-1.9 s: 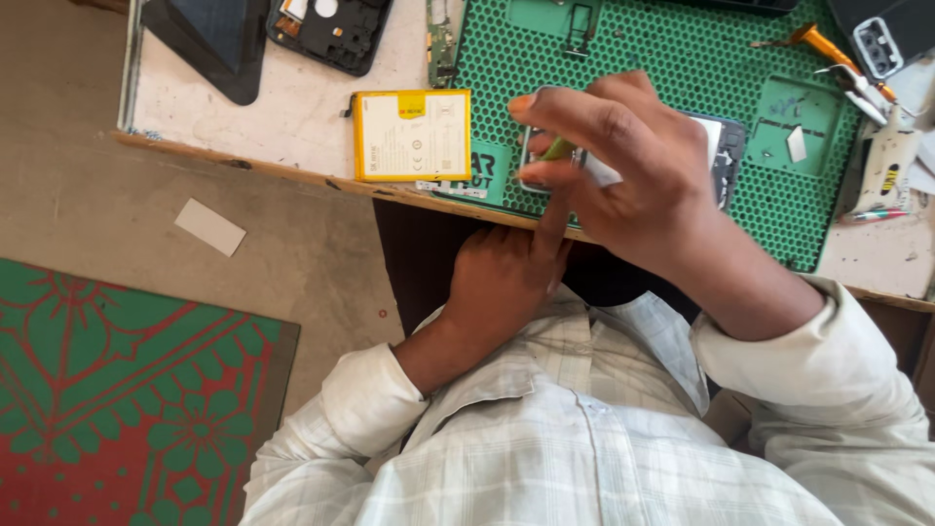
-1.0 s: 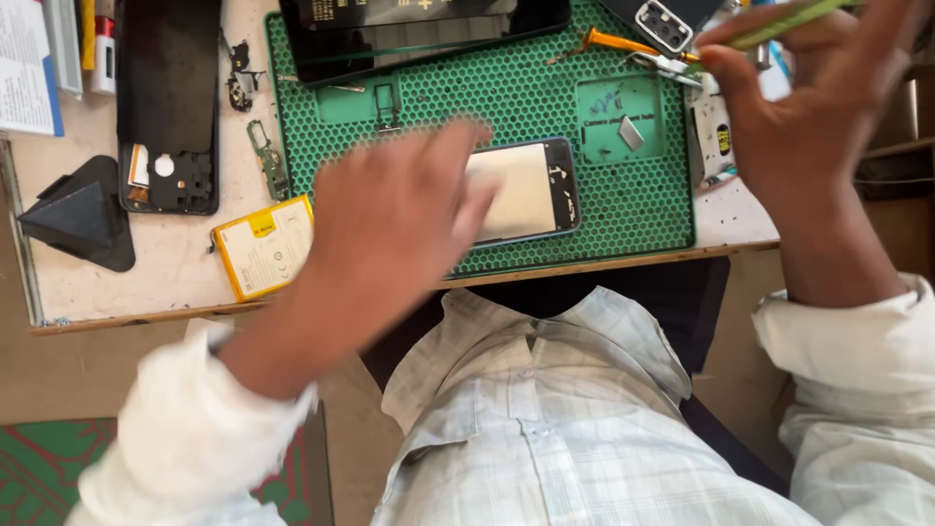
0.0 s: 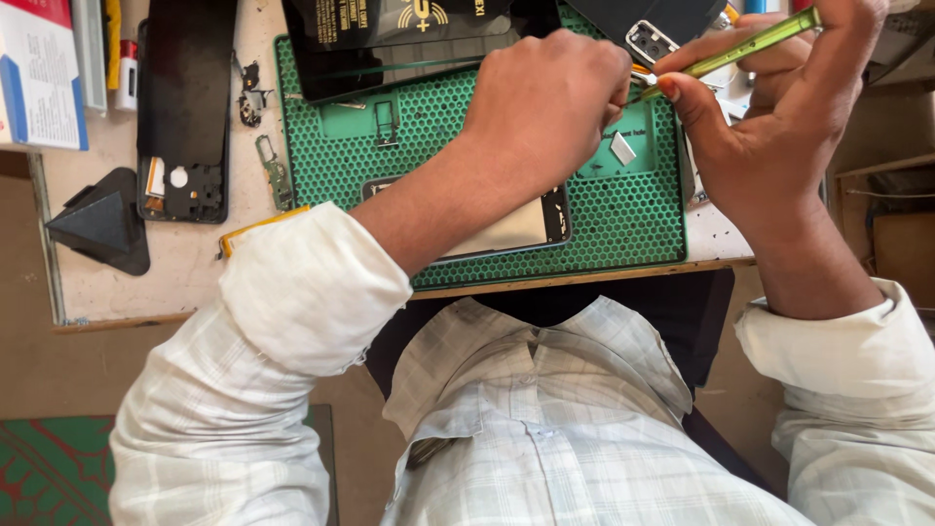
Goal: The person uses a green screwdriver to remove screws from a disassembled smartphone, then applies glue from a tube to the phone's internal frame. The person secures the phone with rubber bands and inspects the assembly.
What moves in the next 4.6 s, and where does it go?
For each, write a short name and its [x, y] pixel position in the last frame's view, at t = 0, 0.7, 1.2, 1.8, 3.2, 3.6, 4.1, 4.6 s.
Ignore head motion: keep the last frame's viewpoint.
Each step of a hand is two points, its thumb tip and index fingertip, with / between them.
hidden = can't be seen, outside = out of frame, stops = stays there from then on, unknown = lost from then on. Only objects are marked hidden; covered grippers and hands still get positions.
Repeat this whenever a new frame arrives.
green screwdriver: [730, 54] [640, 127] [649, 137] [574, 282] [449, 195] [433, 196] [405, 201] [405, 201]
left hand: [611, 101]/[603, 100] [414, 281]/[413, 259] [433, 321]/[426, 314] [503, 318]/[479, 311] [428, 240]/[412, 211] [435, 245]/[410, 213] [463, 265]/[432, 231] [466, 263]/[433, 230]
right hand: [669, 100]/[782, 5] [600, 150]/[678, 56] [613, 168]/[688, 74] [542, 303]/[572, 235] [464, 199]/[431, 173] [442, 214]/[413, 175] [413, 217]/[381, 188] [385, 222]/[358, 178]

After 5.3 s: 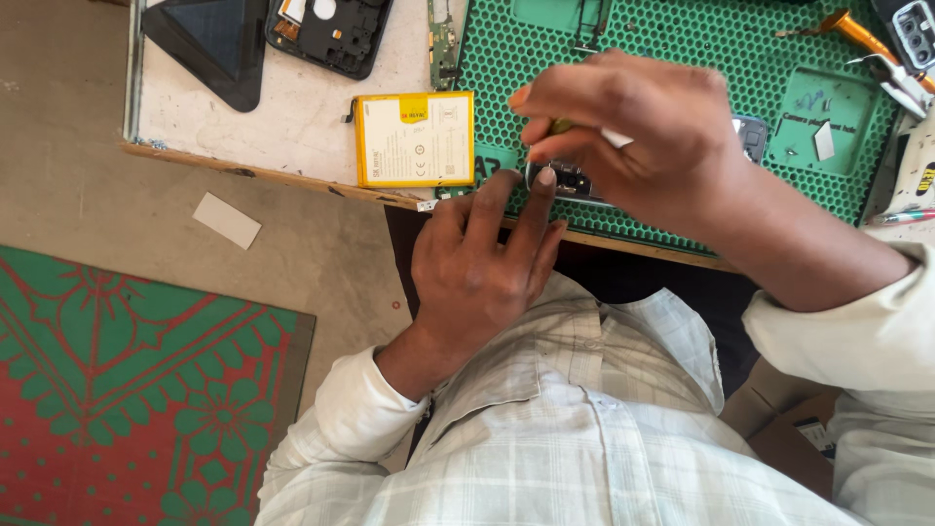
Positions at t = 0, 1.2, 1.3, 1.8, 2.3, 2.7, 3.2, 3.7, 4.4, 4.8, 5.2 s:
green screwdriver: [561, 127] outside outside outside outside outside outside outside outside outside [840, 170]
left hand: [558, 218]/[545, 173] [627, 144]/[634, 104] [675, 136]/[704, 102] [698, 123]/[721, 117] [695, 136]/[707, 129] [704, 146]/[716, 149] [702, 160]/[695, 155] [671, 178]/[685, 157] [731, 125]/[749, 111] [712, 147]/[733, 123] [570, 184]/[585, 167]
right hand: [531, 130]/[530, 84] [896, 150]/[905, 148] [897, 157]/[905, 155] [906, 190]/outside [886, 200]/[918, 178] [883, 211]/[886, 196] [880, 208]/[886, 196] [890, 207]/[892, 199] [881, 224]/outside [891, 197]/outside [744, 201]/[934, 118]

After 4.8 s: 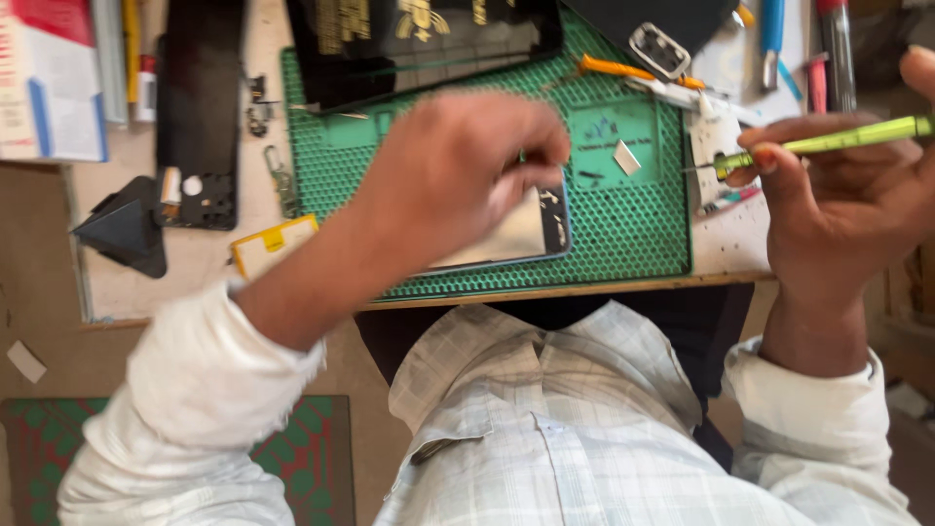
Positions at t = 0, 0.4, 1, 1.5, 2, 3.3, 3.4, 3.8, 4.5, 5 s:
green screwdriver: [821, 145] [622, 179] [471, 201] [433, 191] [409, 153] [392, 154] [394, 150] [405, 129] [409, 95] [410, 100]
left hand: [550, 175]/[550, 154] [428, 248]/[421, 236] [405, 248]/[376, 243] [377, 229]/[335, 214] [364, 219]/[326, 225] [390, 216]/[345, 166] [395, 213]/[349, 166] [398, 176]/[372, 147] [390, 158]/[369, 156] [397, 158]/[360, 162]
right hand: [770, 154]/[851, 101] [576, 220]/[656, 125] [458, 230]/[440, 125] [437, 215]/[361, 110] [421, 192]/[325, 67] [409, 150]/[347, 123] [409, 146]/[349, 112] [402, 154]/[349, 66] [408, 128]/[375, 12] [410, 135]/[369, 19]

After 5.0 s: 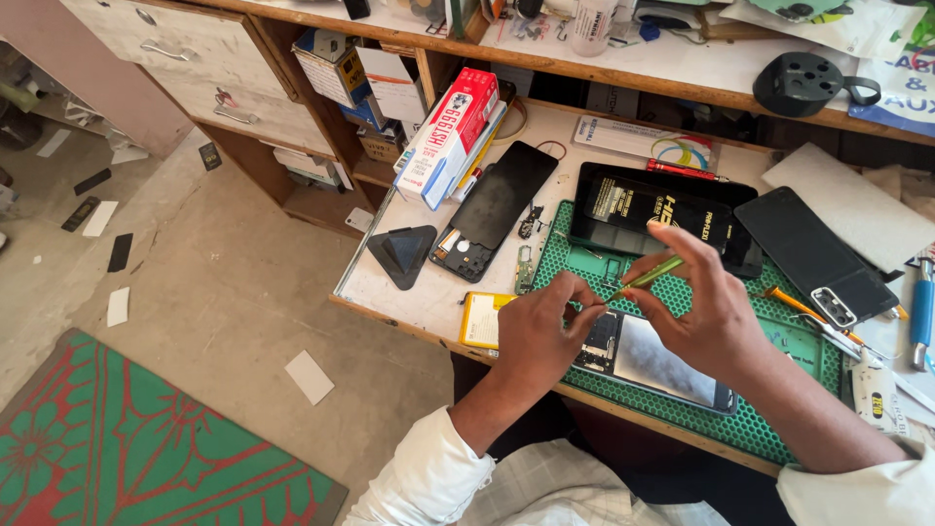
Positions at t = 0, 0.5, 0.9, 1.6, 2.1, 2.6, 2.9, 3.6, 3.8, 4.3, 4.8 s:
green screwdriver: [647, 276] [644, 282] [631, 282] [621, 293] [616, 298] [611, 293] [609, 284] [611, 278] [603, 288] stops
left hand: [604, 306]/[582, 297] [604, 308]/[583, 309] [588, 316]/[576, 311] [564, 331]/[571, 295] [574, 330]/[580, 289] [603, 343]/[576, 305] [606, 344]/[576, 329] [606, 345]/[576, 333] [604, 345]/[579, 323] [605, 344]/[582, 320] [604, 346]/[582, 315]
right hand: [626, 296]/[656, 225] [625, 302]/[650, 233] [624, 293]/[639, 246] [614, 305]/[618, 260] [607, 307]/[613, 270] [596, 311]/[605, 266] [597, 304]/[597, 256] [584, 299]/[592, 247] [591, 300]/[580, 260] [592, 305]/[589, 260] [593, 304]/[588, 254]

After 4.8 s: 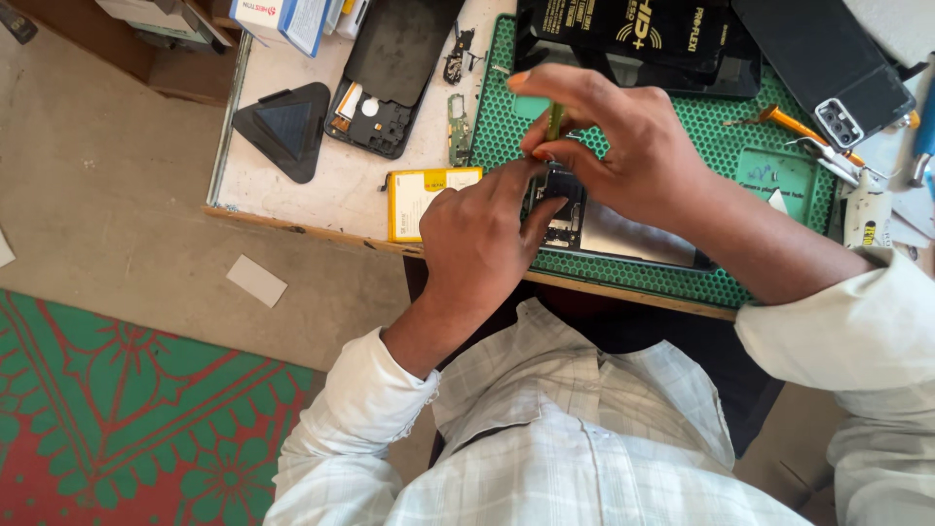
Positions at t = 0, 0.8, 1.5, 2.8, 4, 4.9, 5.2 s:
green screwdriver: [555, 123] [748, 195] [787, 217] [631, 169] [728, 322] [904, 317] [865, 310]
left hand: [561, 203]/[533, 170] [552, 203]/[546, 176] [638, 264]/[625, 180] [608, 274]/[627, 212] [661, 286]/[682, 201] [645, 252]/[687, 196] [721, 196]/[729, 179]
right hand: [545, 154]/[534, 84] [689, 198]/[689, 173] [723, 216]/[726, 189] [578, 178]/[575, 159] [688, 307]/[701, 264] [875, 267]/[879, 247] [843, 266]/[846, 250]

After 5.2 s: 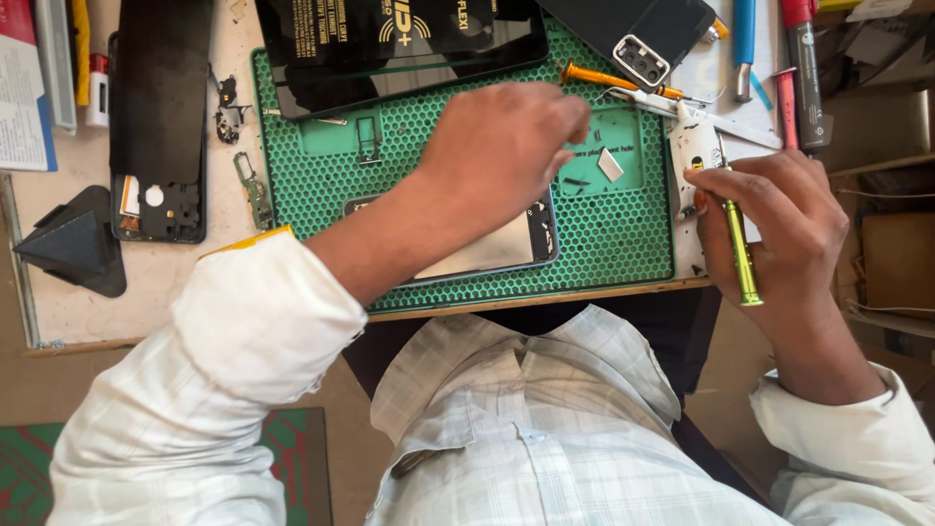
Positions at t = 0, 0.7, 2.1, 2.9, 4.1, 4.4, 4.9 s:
green screwdriver: [736, 234] [757, 231] [633, 154] [611, 185] [581, 174] stops
left hand: [569, 155]/[569, 136] [614, 140]/[610, 127] [542, 208]/[516, 196] [540, 222]/[551, 194] [534, 254]/[511, 186] [538, 256]/[528, 191] [536, 255]/[530, 192]
right hand: [708, 192]/[702, 178] [719, 189]/[717, 170] [576, 198]/[696, 88] [581, 186]/[627, 140] [553, 186]/[569, 126] [546, 186]/[565, 114] [543, 197]/[576, 128]

